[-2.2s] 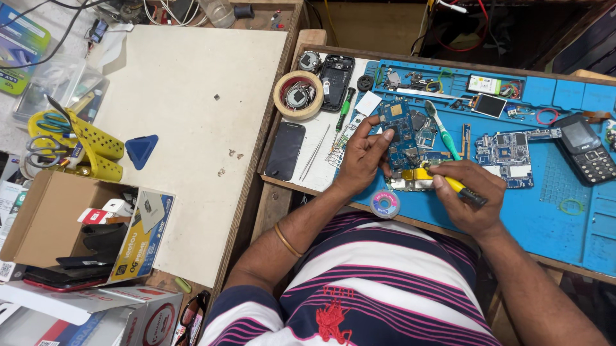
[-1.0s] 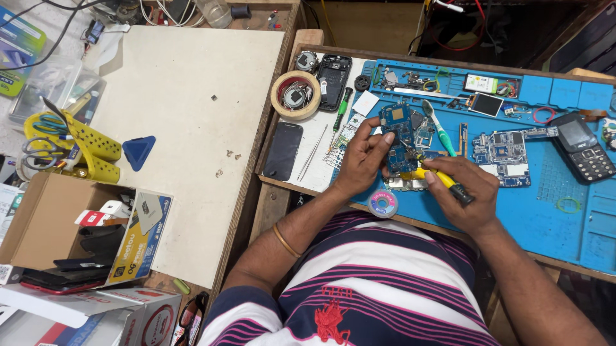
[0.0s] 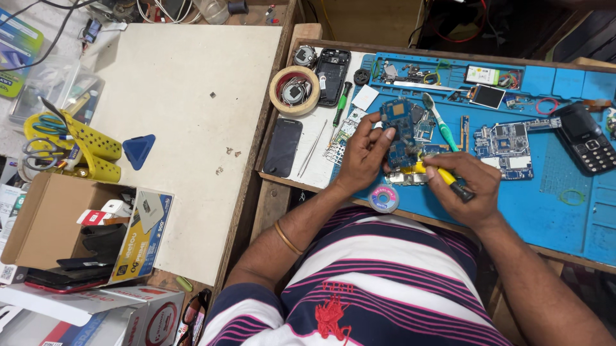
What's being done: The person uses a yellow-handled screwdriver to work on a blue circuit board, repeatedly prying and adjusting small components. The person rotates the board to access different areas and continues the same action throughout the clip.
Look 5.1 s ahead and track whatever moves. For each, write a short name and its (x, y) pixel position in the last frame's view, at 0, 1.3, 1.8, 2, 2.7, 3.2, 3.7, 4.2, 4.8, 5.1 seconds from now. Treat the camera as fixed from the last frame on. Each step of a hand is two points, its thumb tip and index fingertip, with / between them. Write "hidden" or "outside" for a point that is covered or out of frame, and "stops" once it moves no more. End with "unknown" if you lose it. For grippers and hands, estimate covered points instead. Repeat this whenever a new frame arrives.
yellow-handled screwdriver: (439, 171) (452, 165) (443, 166) (441, 170) (445, 167) (452, 162) (447, 164) stops
right hand: (429, 170)/(430, 160) (440, 161)/(441, 153) (437, 167)/(436, 156) (434, 169)/(432, 160) (441, 165)/(439, 157) (443, 161)/(442, 155) (443, 161)/(444, 153) (439, 164)/(439, 157) (435, 165)/(436, 155) (435, 167)/(436, 156)

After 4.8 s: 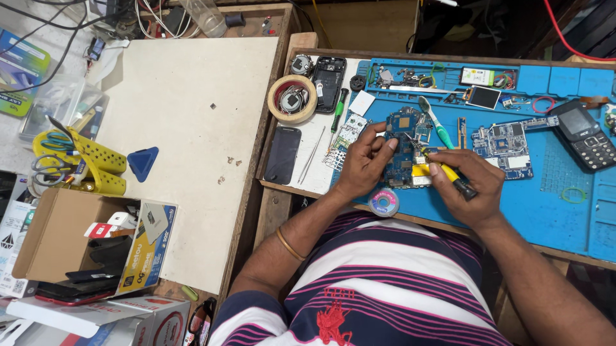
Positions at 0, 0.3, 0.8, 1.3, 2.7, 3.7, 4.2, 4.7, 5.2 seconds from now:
right hand: (432, 168)/(433, 158) (432, 169)/(433, 159) (431, 166)/(433, 157) (430, 171)/(431, 160) (435, 167)/(434, 160) (427, 168)/(430, 158) (428, 168)/(429, 157) (436, 164)/(437, 155) (443, 161)/(444, 153)

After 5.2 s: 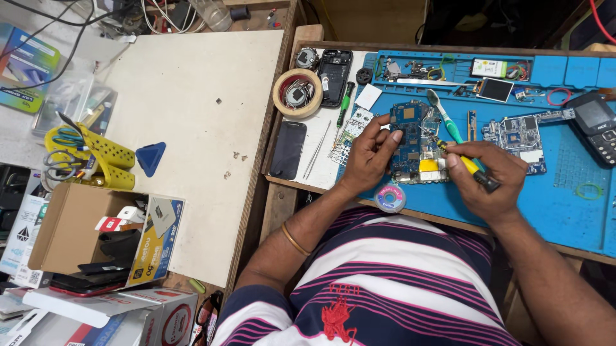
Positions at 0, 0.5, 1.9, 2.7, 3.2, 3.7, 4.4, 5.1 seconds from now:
blue circuit board: (406, 139) (406, 140) (405, 140) (399, 134) (402, 135) (408, 142) (408, 138) (428, 127)
yellow-handled screwdriver: (460, 158) (466, 156) (446, 164) (459, 160) (448, 163) (455, 158) (450, 156) (458, 154)
left hand: (397, 136)/(401, 117) (397, 136)/(401, 117) (398, 134)/(400, 115) (390, 129)/(393, 113) (392, 131)/(396, 114) (399, 137)/(402, 117) (395, 136)/(400, 115) (414, 155)/(415, 127)
right hand: (451, 156)/(452, 147) (455, 154)/(454, 148) (436, 164)/(437, 156) (447, 159)/(448, 151) (443, 161)/(442, 156) (446, 159)/(447, 151) (427, 163)/(431, 146) (440, 154)/(440, 156)

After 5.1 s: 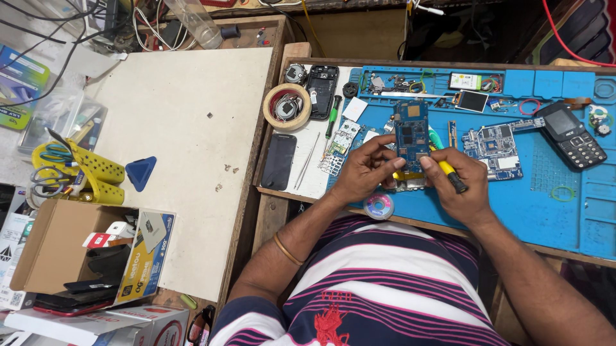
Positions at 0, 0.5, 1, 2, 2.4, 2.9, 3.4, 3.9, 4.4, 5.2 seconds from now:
blue circuit board: (412, 136) (405, 142) (392, 154) (392, 155) (393, 153) (393, 154) (389, 144) stops
yellow-handled screwdriver: (441, 161) (435, 167) (425, 173) (426, 173) (428, 174) (423, 175) (451, 165) (435, 167) (436, 167) (428, 174)
left hand: (400, 163)/(400, 136) (391, 156)/(393, 140) (387, 149)/(387, 144) (379, 144)/(380, 150) (379, 145)/(383, 148) (380, 144)/(385, 147) (381, 142)/(386, 140) (385, 146)/(387, 144) stops
right hand: (424, 161)/(424, 164) (417, 168)/(419, 168) (407, 177)/(409, 174) (408, 176)/(409, 177) (410, 174)/(409, 178) (407, 178)/(407, 181) (431, 159)/(426, 150) (425, 166)/(424, 154) (427, 167)/(427, 155) (418, 172)/(417, 163)

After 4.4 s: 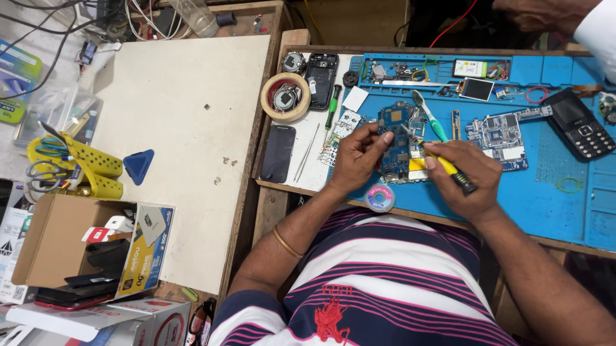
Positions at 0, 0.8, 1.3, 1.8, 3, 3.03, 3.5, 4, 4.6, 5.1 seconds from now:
yellow-handled screwdriver: (439, 159) (430, 166) (430, 161) (425, 162) (431, 158) stops
left hand: (389, 138)/(392, 134) (387, 135)/(388, 134) (390, 138)/(392, 132) (386, 135)/(388, 134) (385, 133)/(390, 132) (385, 133)/(389, 132) (385, 135)/(389, 132) (386, 134)/(389, 133) (379, 130)/(383, 130) (384, 134)/(387, 133)
right hand: (429, 159)/(429, 147) (420, 164)/(419, 154) (420, 162)/(420, 152) (415, 165)/(415, 154) (422, 161)/(423, 144) stops

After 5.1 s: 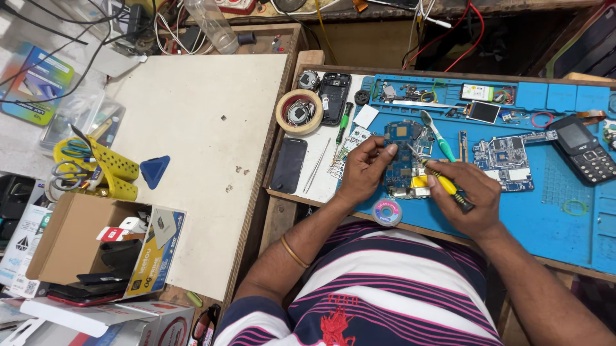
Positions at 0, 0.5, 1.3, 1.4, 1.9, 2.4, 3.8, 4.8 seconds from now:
right hand: (430, 180)/(431, 165) (424, 183)/(424, 169) (432, 181)/(432, 168) (433, 179)/(434, 166) (433, 180)/(433, 169) (430, 179)/(430, 165) (444, 176)/(441, 169) (437, 177)/(436, 164)

